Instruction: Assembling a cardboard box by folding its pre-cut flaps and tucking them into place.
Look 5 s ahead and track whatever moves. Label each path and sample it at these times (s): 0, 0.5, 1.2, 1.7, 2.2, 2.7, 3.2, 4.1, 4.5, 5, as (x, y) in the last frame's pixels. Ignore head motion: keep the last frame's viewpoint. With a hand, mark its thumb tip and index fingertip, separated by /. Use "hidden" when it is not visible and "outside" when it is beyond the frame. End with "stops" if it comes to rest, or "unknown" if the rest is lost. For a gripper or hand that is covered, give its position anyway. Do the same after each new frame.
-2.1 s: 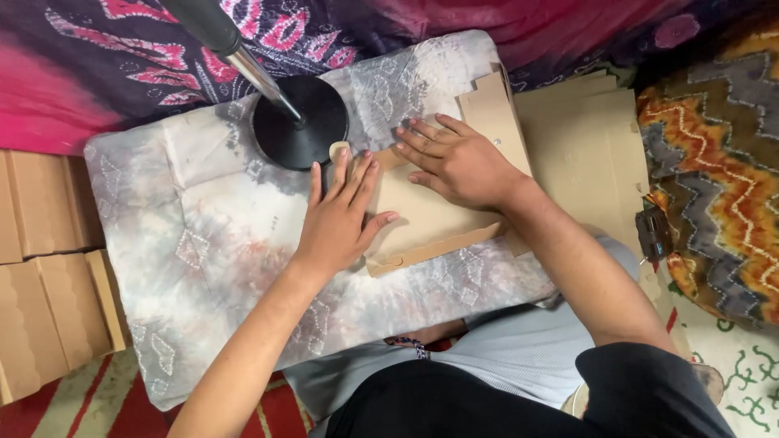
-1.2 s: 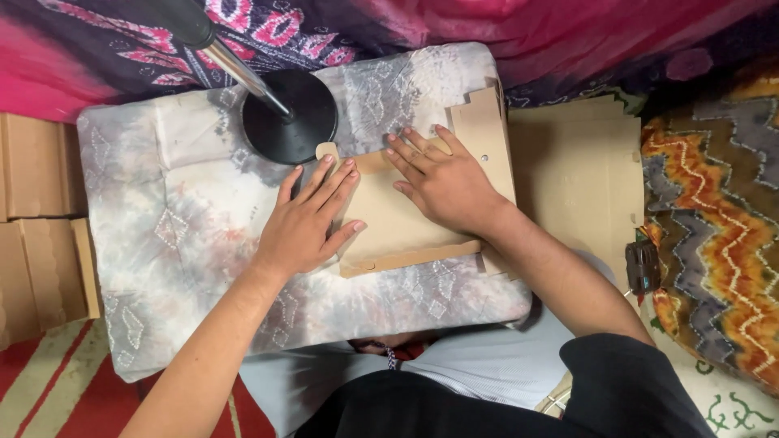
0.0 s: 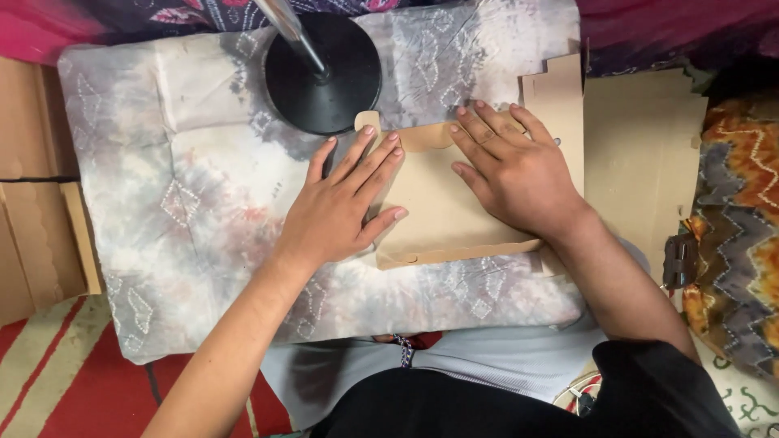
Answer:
flat brown cardboard box blank: (497, 180) (489, 180) (488, 174) (489, 175) (485, 175) (482, 179) (483, 180) (483, 194) (483, 203) (499, 182)
left hand: (404, 213)/(402, 152) (396, 198)/(400, 149) (401, 200)/(398, 144) (401, 200)/(398, 144) (401, 205)/(396, 144) (404, 207)/(399, 146) (405, 208)/(399, 145) (399, 206)/(398, 149) (391, 213)/(392, 161) (403, 207)/(406, 156)
right hand: (453, 163)/(448, 127) (455, 156)/(443, 124) (436, 170)/(420, 130) (454, 163)/(440, 126) (438, 165)/(412, 128) (426, 160)/(401, 125) (418, 155)/(403, 126) (431, 139)/(429, 123) (469, 142)/(465, 125) (475, 134)/(468, 117)

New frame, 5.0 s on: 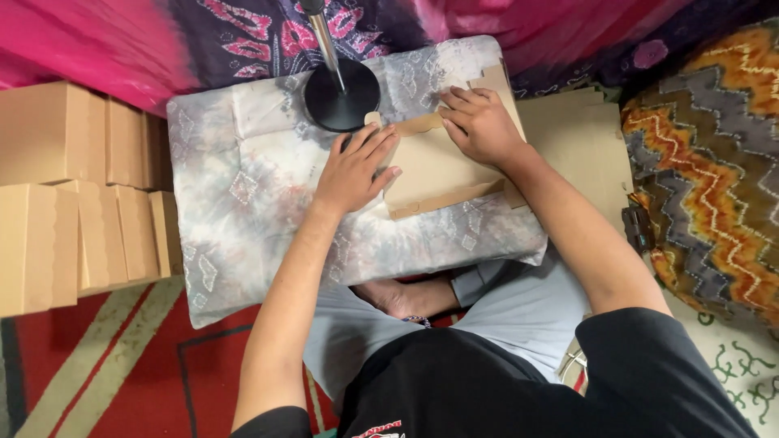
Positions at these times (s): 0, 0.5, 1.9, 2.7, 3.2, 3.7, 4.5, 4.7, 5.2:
flat brown cardboard box blank: (463, 148) (481, 175) (500, 202) (496, 197) stops
left hand: (398, 170)/(397, 138) (399, 204)/(391, 178) (375, 240)/(376, 232) (374, 237)/(374, 228) stops
right hand: (441, 121)/(435, 111) (432, 162)/(421, 150) (416, 230)/(416, 193) (409, 232)/(410, 192) (413, 219)/(415, 185) (374, 243)/(375, 209) (382, 238)/(382, 207) (379, 242)/(375, 212) (417, 208)/(415, 184)

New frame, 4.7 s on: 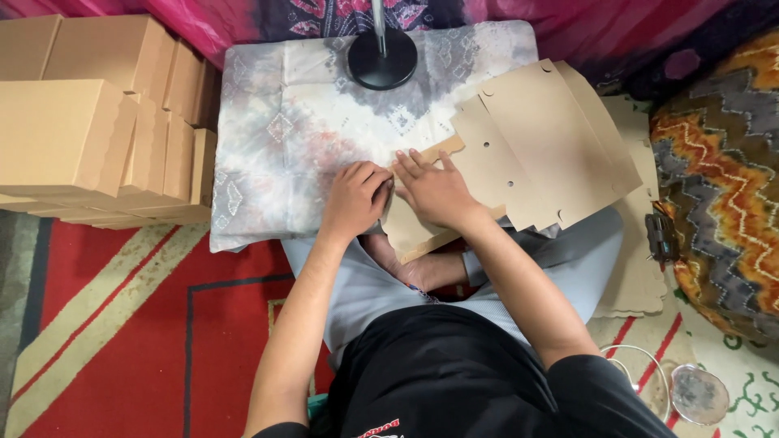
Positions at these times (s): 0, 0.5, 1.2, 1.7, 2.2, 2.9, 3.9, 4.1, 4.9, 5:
left hand: (387, 183)/(390, 181) (388, 182)/(390, 181) (387, 182)/(389, 180) (387, 180)/(390, 178) (388, 178)/(389, 178) (387, 180)/(389, 177) (377, 175)/(371, 159) (387, 193)/(376, 173) (402, 200)/(367, 181) (400, 197)/(366, 178)
right hand: (396, 190)/(396, 165) (436, 165)/(437, 146) (430, 167)/(430, 146) (430, 161)/(431, 139) (403, 188)/(396, 160) (462, 159)/(459, 133) (435, 144)/(426, 126) stops

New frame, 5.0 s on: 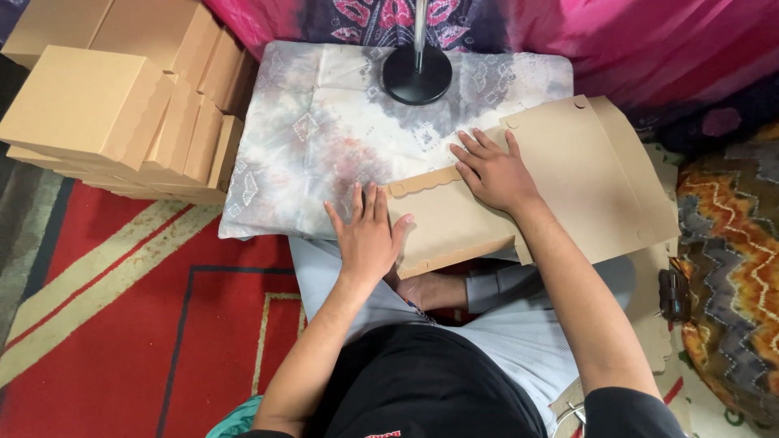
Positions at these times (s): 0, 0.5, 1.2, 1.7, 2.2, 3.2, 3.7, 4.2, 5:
left hand: (411, 216)/(380, 192) (408, 219)/(375, 193) (405, 218)/(376, 191) (412, 210)/(380, 183) (412, 221)/(387, 193) (468, 202)/(442, 171) (496, 189)/(480, 156) (486, 205)/(477, 164) (460, 218)/(459, 181)
right hand: (458, 165)/(451, 150) (457, 166)/(449, 151) (456, 165)/(449, 149) (457, 165)/(449, 149) (457, 165)/(450, 149) (459, 164)/(454, 140) (502, 130)/(503, 107) (495, 132)/(488, 118) (482, 143)/(478, 125)

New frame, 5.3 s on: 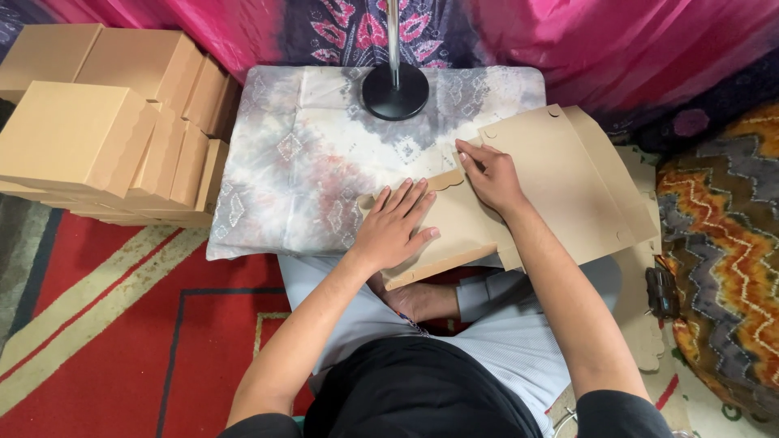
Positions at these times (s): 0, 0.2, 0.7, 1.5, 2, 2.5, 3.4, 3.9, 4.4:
left hand: (437, 232)/(434, 195) (431, 233)/(426, 196) (413, 240)/(404, 202) (418, 217)/(404, 196) (454, 200)/(447, 175) (462, 199)/(458, 168) (419, 220)/(404, 194) (393, 228)/(381, 202) (376, 226)/(376, 205)
right hand: (463, 155)/(455, 143) (458, 159)/(451, 147) (453, 165)/(449, 152) stops

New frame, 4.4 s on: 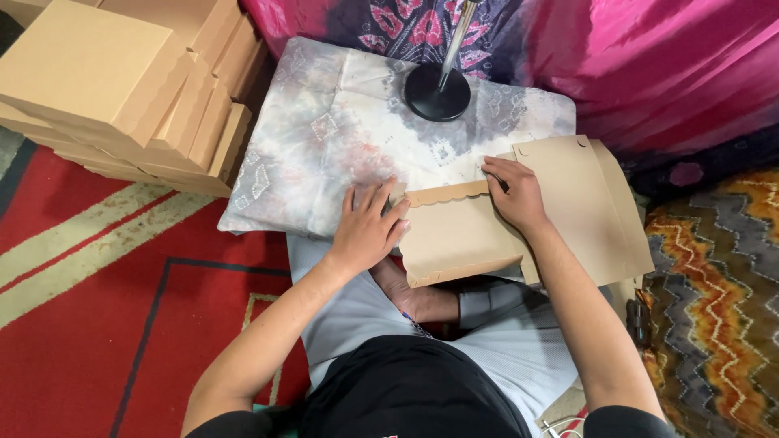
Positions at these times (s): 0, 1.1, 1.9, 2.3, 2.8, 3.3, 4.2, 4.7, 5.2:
flat brown cardboard box blank: (531, 217) (543, 219) (545, 220) (544, 217) (542, 218) (536, 218) (521, 231) (434, 211) (434, 213)
left hand: (407, 222)/(408, 202) (431, 225)/(415, 190) (479, 234)/(482, 187) (489, 227)/(494, 182) (456, 235)/(466, 191) (417, 221)/(418, 195) (403, 209)/(400, 212) (326, 151)/(325, 154) (407, 165)/(403, 140)
right hand: (490, 177)/(481, 167) (489, 179)/(481, 169) (488, 181)/(480, 168) (492, 182)/(482, 163) (494, 182)/(480, 165) (499, 176)/(494, 158) (482, 190)/(479, 170) (462, 179)/(464, 152) (445, 170)/(440, 148)

